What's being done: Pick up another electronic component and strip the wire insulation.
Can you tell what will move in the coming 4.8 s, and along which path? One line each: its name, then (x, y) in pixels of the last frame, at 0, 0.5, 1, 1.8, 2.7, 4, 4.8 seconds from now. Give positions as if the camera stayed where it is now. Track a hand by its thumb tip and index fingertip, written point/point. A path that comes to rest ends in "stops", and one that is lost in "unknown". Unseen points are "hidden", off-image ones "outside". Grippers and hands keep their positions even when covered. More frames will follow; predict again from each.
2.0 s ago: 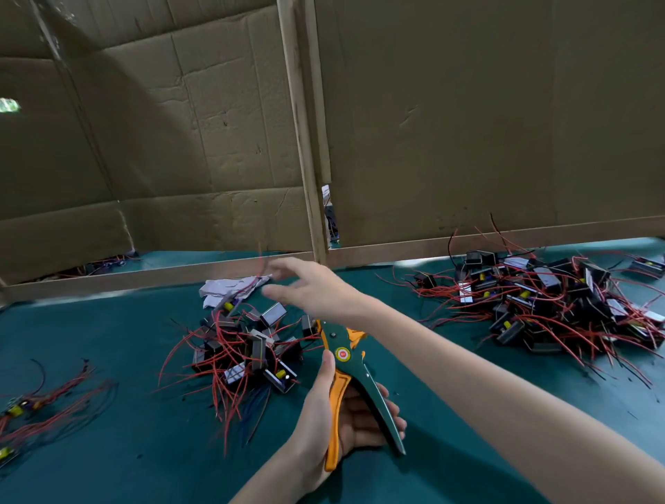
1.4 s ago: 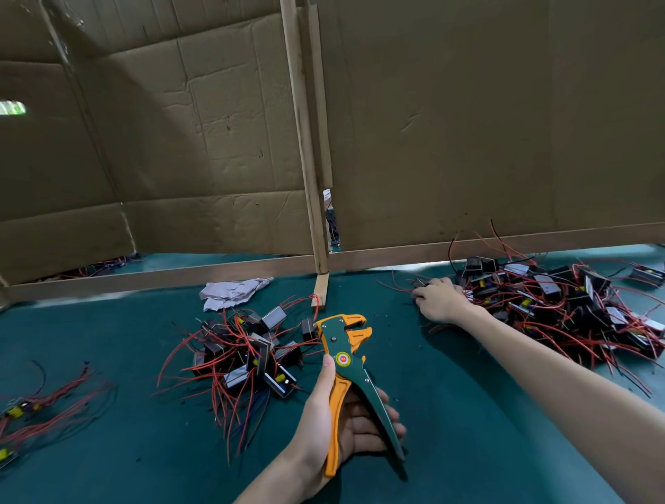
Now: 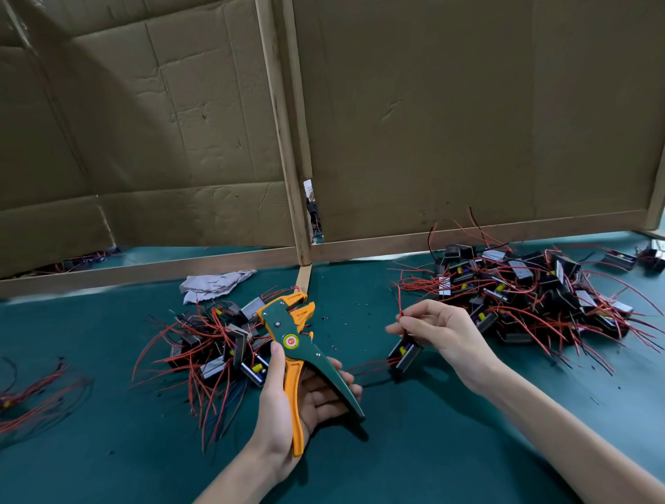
green and orange wire stripper: (296, 352) (300, 354) (318, 358) hidden (336, 373) (342, 379) (342, 380)
black component with red wires: (403, 354) (399, 352) (413, 365) (405, 384) (415, 388) (396, 376) (399, 379)
left hand: (282, 341)/(345, 371) (285, 341)/(349, 375) (299, 340)/(362, 389) unknown
right hand: (399, 322)/(397, 323) (404, 327)/(397, 330) (400, 320)/(387, 330) (394, 330)/(410, 344) (391, 331)/(411, 350) (388, 318)/(400, 343) (390, 321)/(404, 343)

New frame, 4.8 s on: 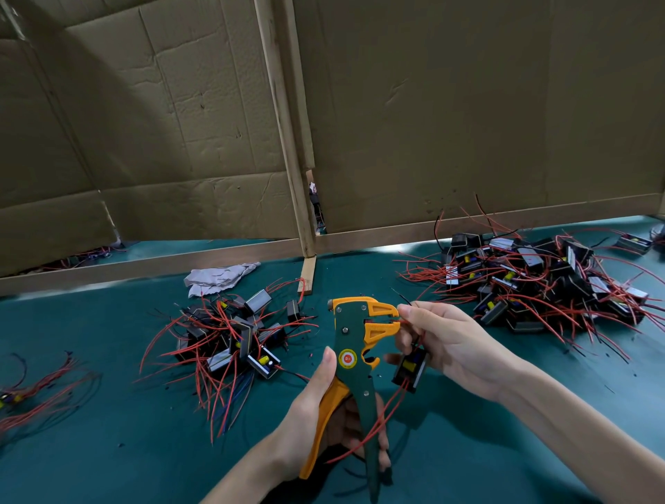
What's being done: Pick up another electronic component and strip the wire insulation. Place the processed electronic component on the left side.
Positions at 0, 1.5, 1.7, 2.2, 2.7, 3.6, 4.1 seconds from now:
green and orange wire stripper: (350, 371) (327, 350) (332, 349) (328, 350) stops
black component with red wires: hidden hidden hidden hidden hidden (454, 290) (420, 289)
left hand: (295, 358)/(328, 355) (312, 330)/(375, 379) (318, 330)/(378, 379) (313, 331)/(376, 381) (314, 331)/(375, 378) (311, 332)/(376, 377) (307, 331)/(372, 374)
right hand: (399, 310)/(413, 332) (257, 278)/(281, 248) (381, 274)/(392, 261) (454, 281)/(456, 263) (461, 290)/(461, 259) (459, 284)/(457, 248) (436, 273)/(426, 260)

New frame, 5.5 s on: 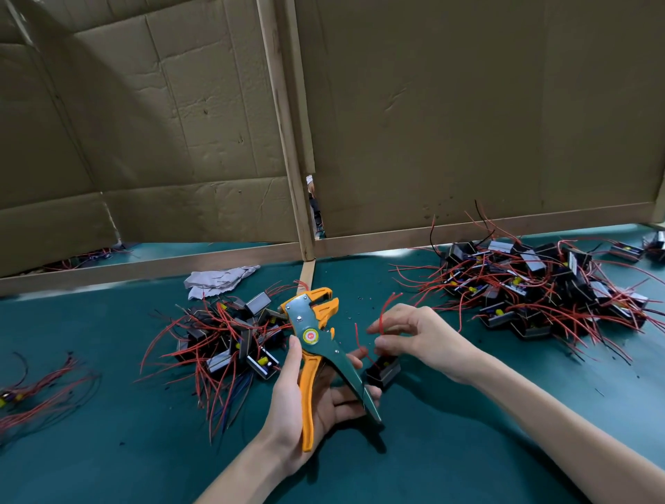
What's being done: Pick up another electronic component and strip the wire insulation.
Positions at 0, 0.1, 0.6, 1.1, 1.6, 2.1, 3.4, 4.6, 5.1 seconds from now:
green and orange wire stripper: (316, 348) (323, 349) (329, 352) (321, 349) (296, 340) (301, 342) hidden (333, 361) (331, 365)
black component with red wires: (382, 371) (383, 372) (389, 375) (387, 371) (390, 362) (400, 354) (421, 370) (423, 356) (423, 356)
left hand: (300, 332)/(363, 368) (305, 333)/(369, 373) (309, 334)/(374, 379) (300, 333)/(366, 372) (280, 326)/(341, 354) (283, 328)/(346, 360) unknown
right hand: (375, 342)/(368, 335) (374, 340)/(371, 334) (396, 342)/(378, 347) (382, 384)/(369, 371) (380, 344)/(384, 343) (398, 333)/(396, 336) (390, 310)/(414, 336) (392, 300)/(398, 314) (388, 299)/(399, 314)

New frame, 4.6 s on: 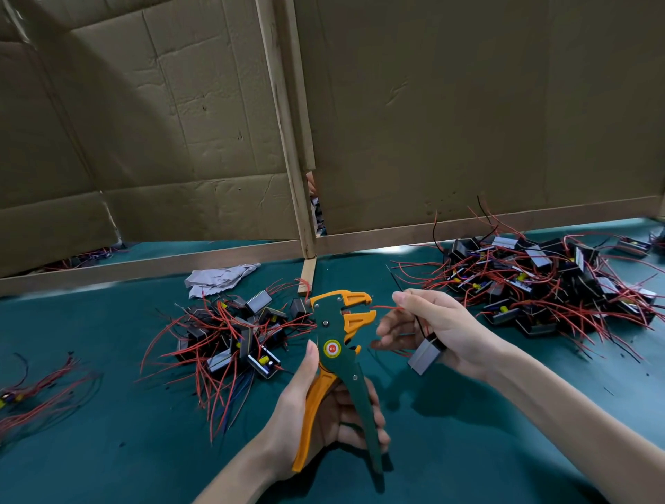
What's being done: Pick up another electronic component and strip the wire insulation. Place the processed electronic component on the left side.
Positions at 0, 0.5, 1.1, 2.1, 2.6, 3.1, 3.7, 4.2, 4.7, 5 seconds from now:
green and orange wire stripper: (335, 361) (333, 365) (326, 348) (314, 341) (307, 345) (313, 344) (333, 353) (345, 364) stops
black component with red wires: (426, 354) (426, 355) (394, 300) (237, 307) stops
black component with red wires: (502, 313) (502, 313) (502, 313) (488, 310) (481, 307) (397, 345) (418, 334) (424, 351) (429, 350) (423, 349)
left hand: (335, 298)/(378, 378) (311, 335)/(358, 413) (313, 329)/(375, 381) (300, 326)/(362, 364) (290, 326)/(354, 360) (298, 327)/(361, 361) (317, 334)/(378, 389) (327, 340)/(385, 406) unknown
right hand: (394, 298)/(401, 312) (390, 297)/(401, 312) (382, 238)/(391, 263) (510, 293)/(491, 288) (479, 305)/(481, 301) (392, 336)/(398, 338) (401, 305)/(411, 313) (394, 324)/(405, 335) (399, 322)/(410, 333) (396, 318)/(406, 332)

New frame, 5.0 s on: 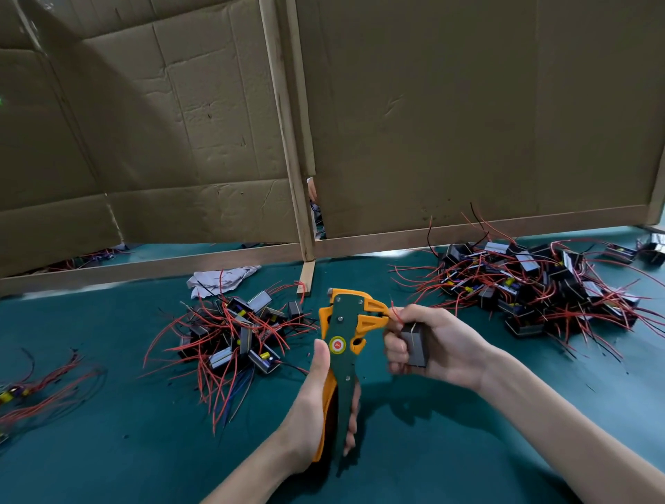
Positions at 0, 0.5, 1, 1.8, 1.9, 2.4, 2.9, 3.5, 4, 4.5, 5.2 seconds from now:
green and orange wire stripper: (339, 357) (344, 360) (346, 362) (342, 353) (336, 347) (332, 354) (332, 345) (330, 345) stops
black component with red wires: (415, 344) (418, 341) (418, 341) (420, 332) (413, 313) (252, 304) (275, 314) stops
black component with red wires: hidden hidden hidden hidden hidden (459, 291) (449, 285) (459, 282) (421, 355) (430, 338) (417, 336)
left hand: (326, 329)/(358, 404) (333, 337)/(379, 387) (337, 305)/(379, 355) (334, 333)/(382, 393) (325, 330)/(376, 383) (317, 330)/(377, 373) (320, 327)/(374, 377) (317, 327)/(374, 376) stops
right hand: (390, 316)/(399, 329) (387, 311)/(399, 330) (385, 311)/(399, 327) (394, 305)/(401, 315) (399, 302)/(397, 293) (244, 313)/(236, 274) (469, 289)/(446, 275) (470, 265)/(462, 259) (415, 315)/(405, 320) (463, 268)/(447, 268) (401, 326)/(400, 336)

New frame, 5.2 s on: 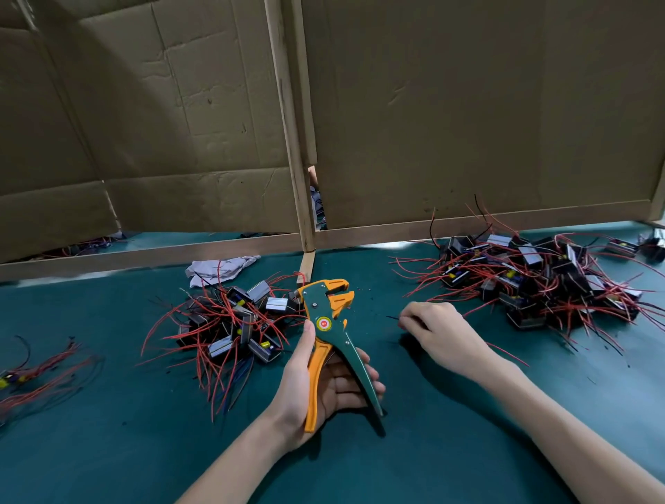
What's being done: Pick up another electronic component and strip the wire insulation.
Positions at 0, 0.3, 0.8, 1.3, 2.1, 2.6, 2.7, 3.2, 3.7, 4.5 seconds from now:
green and orange wire stripper: (327, 336) (335, 339) (340, 346) (345, 353) (342, 351) (345, 349) (350, 352) (353, 355) (350, 353) (330, 341)
black component with red wires: (418, 327) (428, 344) (419, 353) (421, 353) (416, 357) (420, 353) (419, 355) (419, 358) (406, 355) (413, 345)
right hand: (402, 317)/(401, 328) (404, 308)/(415, 323) (407, 301)/(421, 323) (399, 303)/(417, 321) (394, 309)/(410, 325) (399, 299)/(407, 321) (399, 298)/(409, 320) (398, 296)/(404, 320) (390, 307)/(397, 327) (396, 297)/(401, 325)

